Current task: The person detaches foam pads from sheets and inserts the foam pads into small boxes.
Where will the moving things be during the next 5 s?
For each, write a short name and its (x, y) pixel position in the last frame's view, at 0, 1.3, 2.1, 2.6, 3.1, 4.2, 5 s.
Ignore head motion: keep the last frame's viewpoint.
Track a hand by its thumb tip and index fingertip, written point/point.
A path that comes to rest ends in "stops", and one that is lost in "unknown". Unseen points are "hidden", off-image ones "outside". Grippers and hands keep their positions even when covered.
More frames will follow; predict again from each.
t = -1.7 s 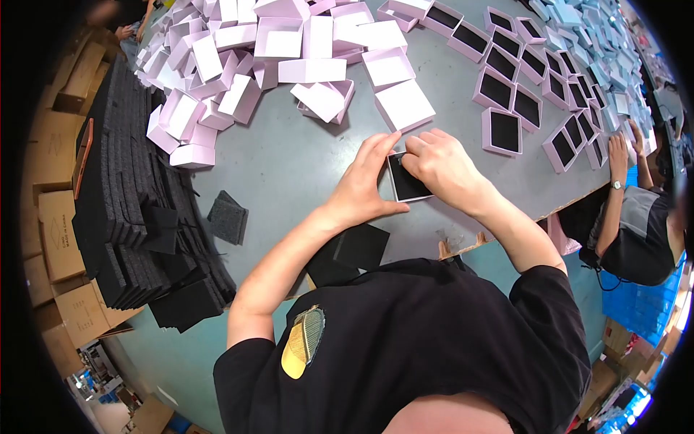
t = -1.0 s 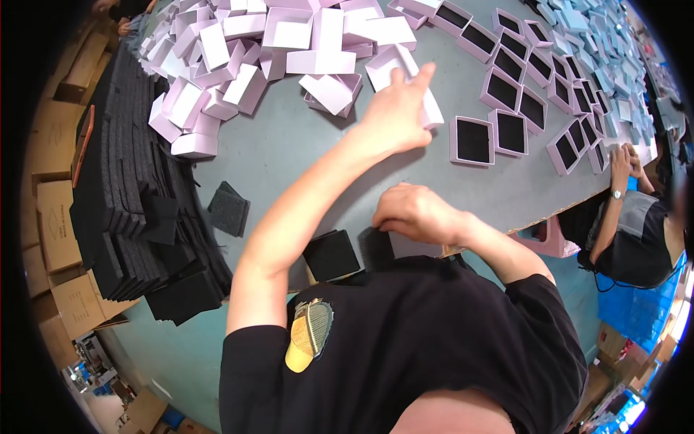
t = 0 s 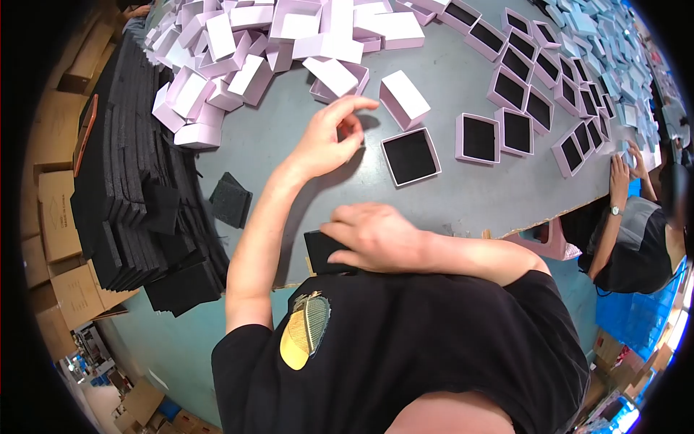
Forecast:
small lilac box: (411, 156) (411, 156) (449, 120) (484, 96) stops
small lilac box: (404, 99) (431, 90) (463, 49) stops
small lilac box: (331, 75) (331, 75) (324, 74) (415, 158) (455, 127) (474, 137) (474, 137)
small lilac box: (352, 78) (352, 78) (352, 78) (352, 78) (352, 78) (351, 68) (413, 122)
black foam pad: (411, 156) (411, 156) (449, 120) (485, 96) stops
black foam pad: (325, 252) (430, 90) (464, 48) stops
black foam pad: hidden (322, 245) (388, 172) (415, 158) (455, 127) (474, 137) (474, 137)
black foam pad: (230, 201) (230, 201) (230, 201) (230, 201) hidden (397, 203) (411, 123)
left hand: (365, 142)/(381, 105) (409, 115)/(413, 93) (346, 102)/(302, 41) (415, 182)/(396, 113) (236, 195)/(226, 165) (364, 99)/(321, 52) (415, 153)/(394, 89)
right hand: (347, 249)/(340, 234) (430, 77)/(428, 70) (410, 167)/(410, 154) (427, 144)/(427, 138) (463, 111)/(468, 107) (417, 180)/(416, 170) (419, 109)/(421, 108)

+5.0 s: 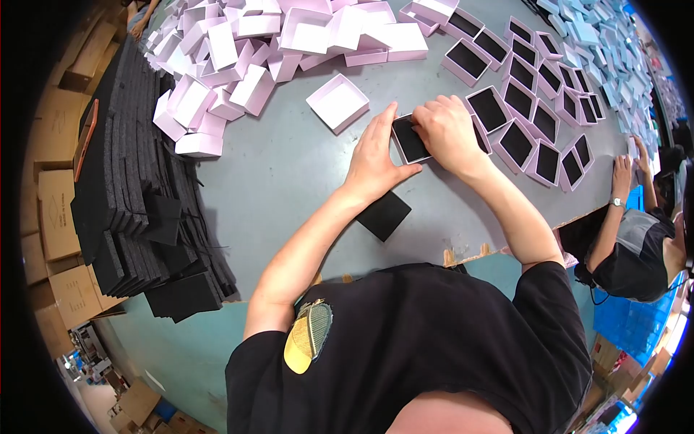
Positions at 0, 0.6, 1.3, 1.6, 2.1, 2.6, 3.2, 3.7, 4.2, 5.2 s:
small lilac box: (415, 138) (423, 143) (432, 148) stops
small lilac box: (337, 103) (340, 126) (357, 139) (395, 110) (409, 99) stops
black foam pad: (413, 138) (422, 143) (432, 148) stops
black foam pad: (384, 215) (365, 193) (341, 141) (369, 122) (408, 97) stops
bunch of black foam pads: hidden hidden hidden hidden hidden (141, 257) (145, 255) (146, 256) (136, 278) (328, 234)
left hand: (416, 168)/(397, 105) (346, 152)/(303, 98) (361, 168)/(316, 118) (293, 231)/(280, 203) (98, 223)/(85, 201) (99, 223)/(87, 205) (98, 226)/(86, 207) unknown
right hand: (422, 124)/(424, 123) (381, 167)/(377, 157) (350, 158)/(342, 146) (381, 113)/(371, 98) (141, 298)/(110, 286) (165, 286)/(149, 275) (167, 276)/(152, 270) (160, 266)/(151, 267) (153, 277)/(133, 268) (349, 269)/(333, 251)

